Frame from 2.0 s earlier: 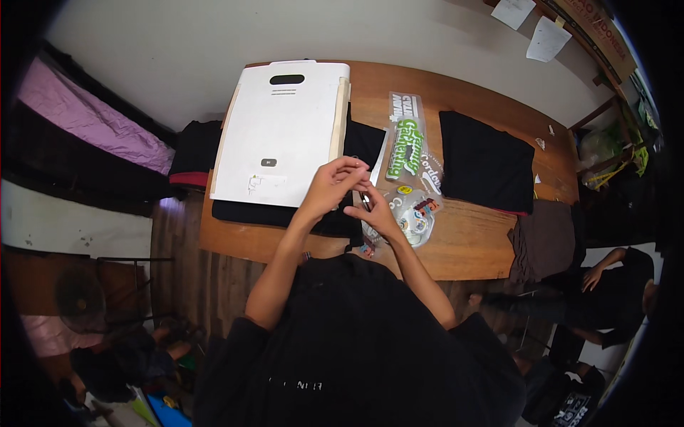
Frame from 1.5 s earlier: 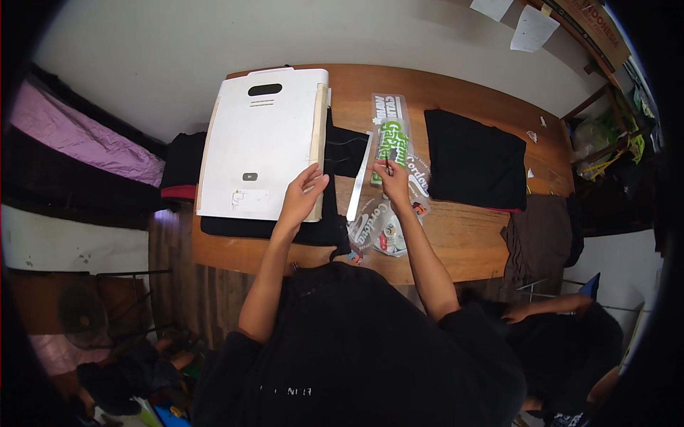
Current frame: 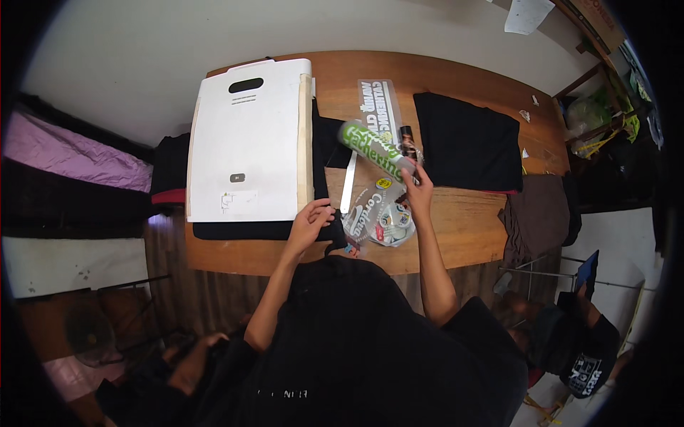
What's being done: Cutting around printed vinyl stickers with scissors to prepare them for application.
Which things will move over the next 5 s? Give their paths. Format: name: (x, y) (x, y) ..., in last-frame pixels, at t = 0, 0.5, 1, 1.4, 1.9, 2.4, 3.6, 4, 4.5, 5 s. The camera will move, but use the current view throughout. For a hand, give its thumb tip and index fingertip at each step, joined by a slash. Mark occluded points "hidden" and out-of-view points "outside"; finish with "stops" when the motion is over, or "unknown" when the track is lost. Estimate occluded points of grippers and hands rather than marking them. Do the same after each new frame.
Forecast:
green Family Gathering sticker sheet: (376, 151) (339, 201) (303, 223) (286, 231) (272, 240) (272, 239) (256, 204) (257, 206) (242, 204) (218, 193)
small black snip scissors: (417, 177) (423, 189) (407, 184) (410, 190) (398, 220) (403, 241) (383, 220) (387, 220) (380, 219) (360, 226)
left hand: (324, 207)/(326, 199) (291, 192)/(288, 174) (267, 212)/(262, 186) (257, 209)/(260, 190) (248, 202)/(254, 186) (253, 217)/(258, 186) (274, 217)/(279, 220) (277, 222)/(285, 227) (276, 229)/(281, 217) (259, 216)/(262, 201)
right hand: (401, 169)/(406, 158) (401, 191)/(401, 163) (380, 186)/(380, 168) (377, 189)/(385, 167) (366, 209)/(376, 192) (374, 223)/(386, 208) (358, 203)/(363, 191) (366, 200)/(370, 192) (359, 203)/(363, 189) (338, 211)/(340, 196)

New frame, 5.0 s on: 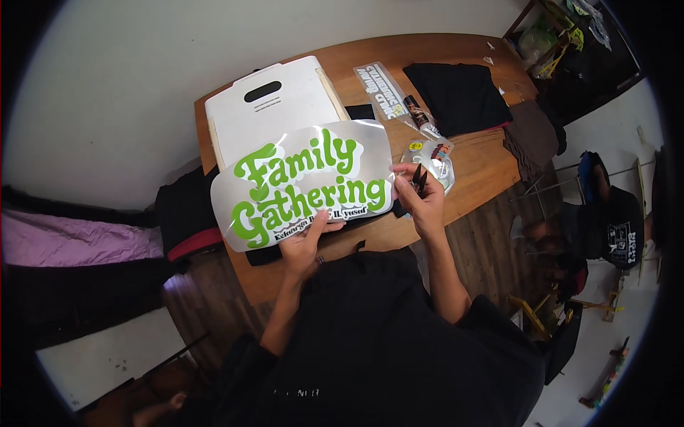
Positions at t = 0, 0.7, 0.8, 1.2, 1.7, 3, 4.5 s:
green Family Gathering sticker sheet: (305, 184) (317, 169) (322, 165) (328, 159) (324, 162) (346, 189) (346, 189)
small black snip scissors: (419, 180) (415, 176) (413, 173) (421, 167) (416, 167) (432, 159) (445, 164)
left hand: (319, 212)/(316, 197) (307, 200)/(295, 179) (274, 193)/(256, 168) (262, 185)/(243, 159) unknown
right hand: (396, 176)/(391, 163) (394, 175)/(392, 164) (393, 173)/(390, 157) (400, 164)/(402, 142) (395, 166)/(396, 145) (404, 162)/(403, 150) (421, 159)/(421, 146)

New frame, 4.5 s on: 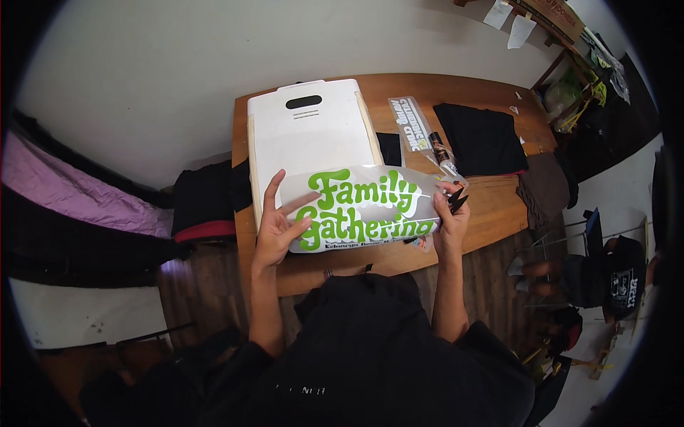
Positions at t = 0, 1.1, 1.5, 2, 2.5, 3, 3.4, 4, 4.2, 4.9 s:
green Family Gathering sticker sheet: (360, 208) (349, 170) (359, 206) (358, 210) (321, 208) (325, 210) (332, 204) (341, 194) (343, 196) (347, 204)
small black snip scissors: (456, 201) (443, 178) (428, 201) (415, 226) (399, 228) (390, 235) (397, 230) (414, 211) (412, 212) (421, 214)
left hand: (306, 216)/(277, 169) (236, 197)/(287, 168) (352, 231)/(349, 199) (373, 238)/(342, 197) (341, 223)/(323, 207) (348, 223)/(308, 202) (354, 220)/(324, 202) (377, 212)/(379, 202) (384, 216)/(388, 203) (381, 222)/(377, 206)
right hand: (435, 192)/(437, 181) (424, 166)/(424, 156) (411, 187)/(407, 176) (395, 222)/(397, 195) (399, 231)/(382, 224) (386, 238)/(375, 238) (398, 229)/(382, 229) (415, 213)/(401, 211) (416, 213)/(403, 214) (423, 212)/(409, 226)

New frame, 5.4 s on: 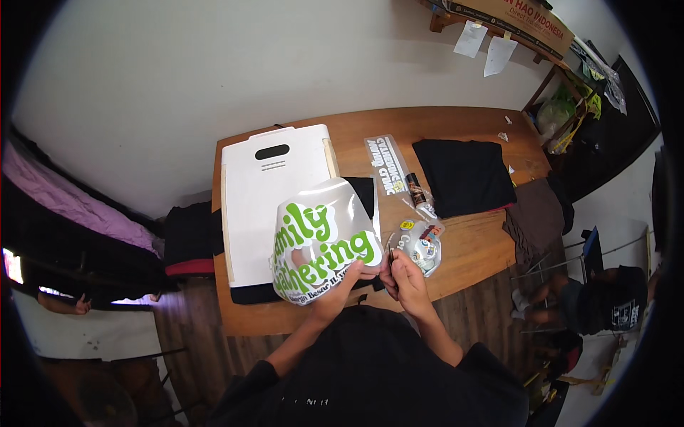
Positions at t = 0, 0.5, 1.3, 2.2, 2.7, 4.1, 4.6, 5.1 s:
green Family Gathering sticker sheet: (321, 240) (314, 239) (308, 240) (306, 238) (306, 235) (307, 233) (304, 232) (292, 238)
small black snip scissors: (390, 257) (383, 253) (379, 253) (377, 250) (377, 250) (380, 249) (375, 250) (365, 256)
left hand: (348, 261)/(347, 246) (352, 263)/(356, 249) (347, 265)/(347, 252) (346, 261)/(347, 249) (348, 259)/(354, 249) (348, 258)/(354, 245) (343, 261)/(352, 247) (332, 267)/(342, 261)
right hand: (394, 256)/(380, 268) (381, 259)/(372, 251) (375, 261)/(367, 257) (374, 252)/(369, 257) (374, 255)/(365, 256) (377, 255)/(369, 259) (375, 253)/(368, 259) (362, 265)/(357, 266)

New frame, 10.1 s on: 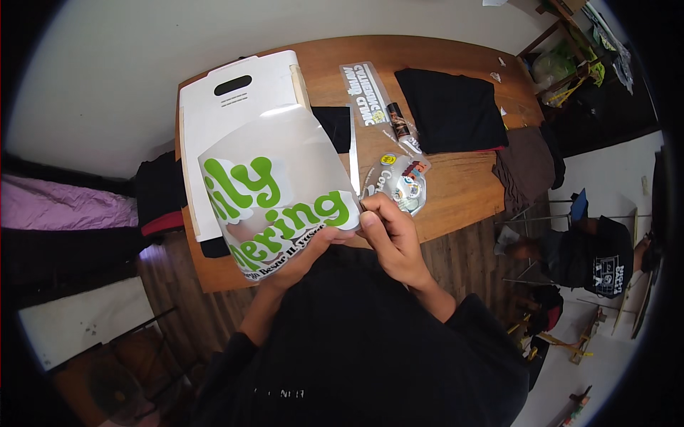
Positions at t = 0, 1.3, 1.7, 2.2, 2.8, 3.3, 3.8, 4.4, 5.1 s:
green Family Gathering sticker sheet: (271, 194) hidden (280, 194) (281, 193) (284, 193) (285, 195) (285, 197) (287, 198) (292, 199)

